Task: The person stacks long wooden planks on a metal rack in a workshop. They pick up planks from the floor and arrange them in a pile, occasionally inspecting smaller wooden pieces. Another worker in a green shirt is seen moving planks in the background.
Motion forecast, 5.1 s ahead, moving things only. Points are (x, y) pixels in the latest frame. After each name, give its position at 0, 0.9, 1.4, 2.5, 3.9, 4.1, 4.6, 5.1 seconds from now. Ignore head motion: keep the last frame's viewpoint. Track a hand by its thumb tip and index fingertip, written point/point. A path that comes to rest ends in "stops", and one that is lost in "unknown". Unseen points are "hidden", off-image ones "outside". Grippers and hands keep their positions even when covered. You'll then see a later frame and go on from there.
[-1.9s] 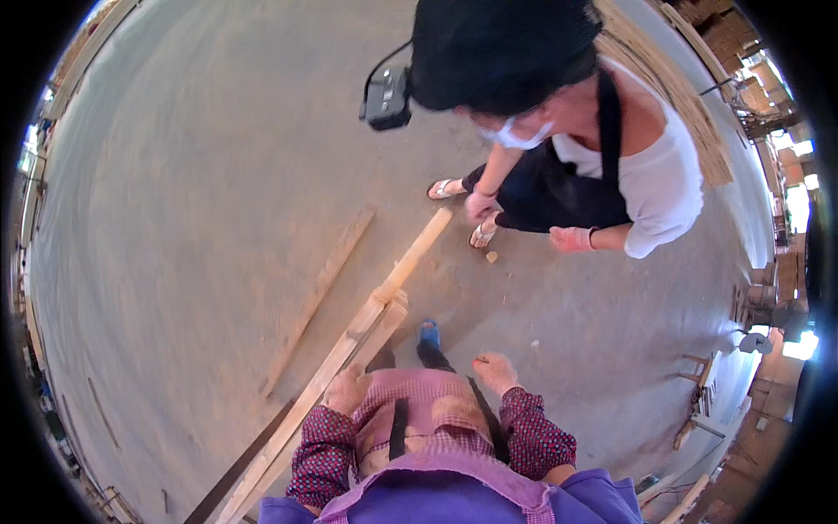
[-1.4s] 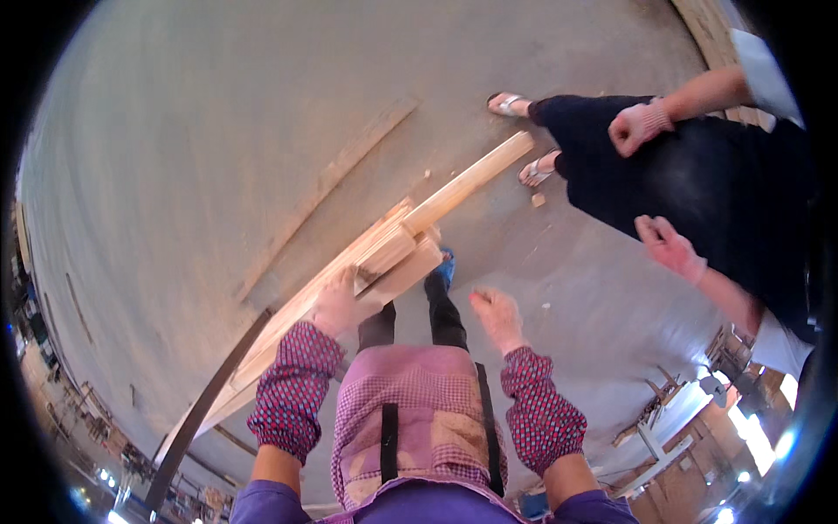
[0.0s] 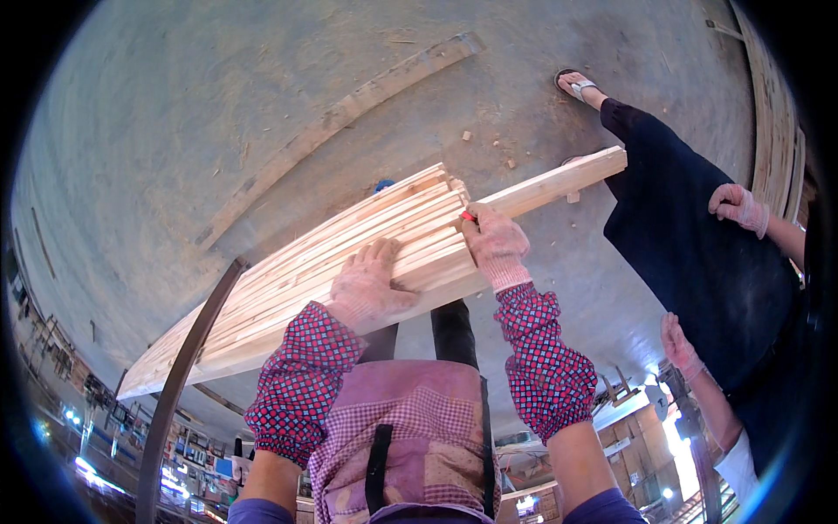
single pale wooden plank: (426, 232) (430, 229) (430, 229) (442, 231) (460, 227) (466, 222) (478, 206) (450, 221)
small red marker: (467, 217) (471, 215) (470, 218) (482, 303) hidden hidden hidden hidden
left hand: (413, 299)/(392, 243) (415, 300)/(390, 244) (410, 296)/(390, 243) (426, 285)/(424, 259) (459, 233)/(440, 239) (446, 236)/(425, 245) (435, 236)/(415, 245) (439, 239)/(418, 247)
right hand: (466, 220)/(471, 213) (471, 218)/(476, 211) (468, 225)/(478, 218) (480, 311)/(484, 300) (480, 228)/(497, 215) (471, 231)/(492, 211) (491, 217)/(500, 218) (466, 211)/(468, 211)

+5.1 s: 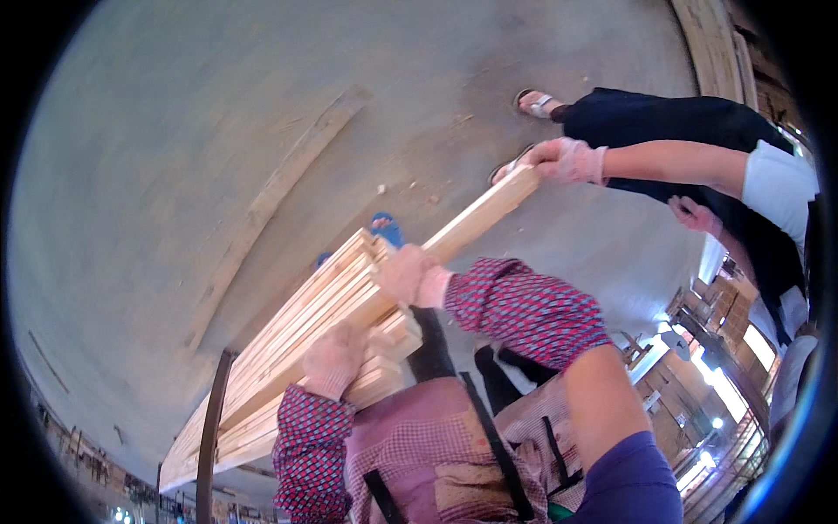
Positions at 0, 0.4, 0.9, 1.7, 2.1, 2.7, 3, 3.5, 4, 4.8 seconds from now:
single pale wooden plank: (367, 309) (362, 316) (371, 310) (369, 322) (342, 347) (334, 359) (344, 369) (340, 340) (337, 352) (342, 338)
bundle of long wooden slats: (266, 426) (266, 426) (248, 423) (251, 426) (254, 434) (250, 465) (248, 459) (246, 451) (246, 459) (253, 450)
left hand: (362, 329)/(351, 335) (366, 326)/(356, 332) (387, 367)/(359, 331) (382, 390)/(355, 339) (390, 394)/(367, 353) (418, 420)/(388, 377) (405, 418)/(385, 381) (408, 421)/(394, 373) (415, 406)/(397, 375) (416, 410)/(401, 379)
right hand: (390, 281)/(394, 278) (399, 280)/(400, 274) (406, 278)/(403, 273) (409, 288)/(405, 281) (425, 289)/(420, 281) (435, 281)/(430, 274) (454, 307)/(444, 298) (427, 272)/(421, 263) (434, 278)/(426, 271) (435, 269)/(421, 256)

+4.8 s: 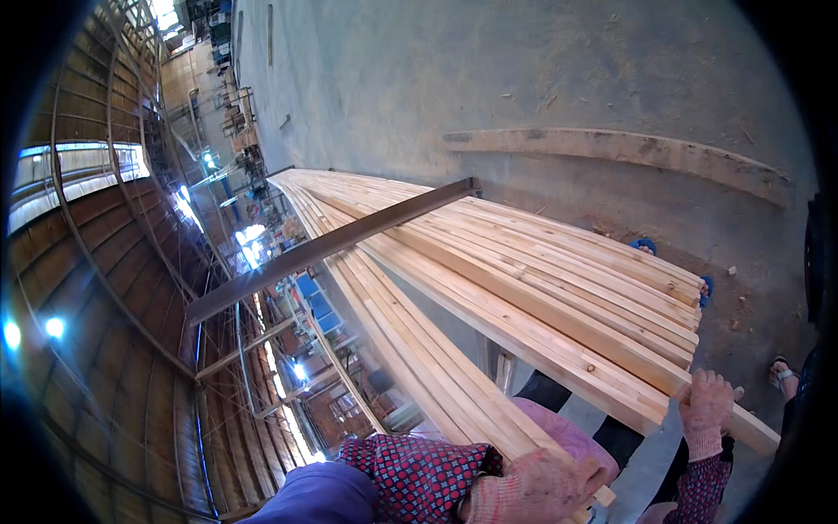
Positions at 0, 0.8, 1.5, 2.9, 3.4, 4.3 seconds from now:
single pale wooden plank: (583, 327) (600, 348) (600, 348) (600, 348) (690, 471) hidden
bundle of long wooden slats: (412, 347) (429, 319) (497, 320) (433, 328) (476, 378) (416, 368)
left hand: (568, 509)/(600, 479) (581, 486)/(622, 429) (618, 438)/(642, 377) (572, 476)/(615, 415) (573, 492)/(609, 419) (587, 464)/(620, 403)
right hand: (687, 399)/(698, 379) (638, 469)/(639, 447) (676, 425)/(690, 407) unknown

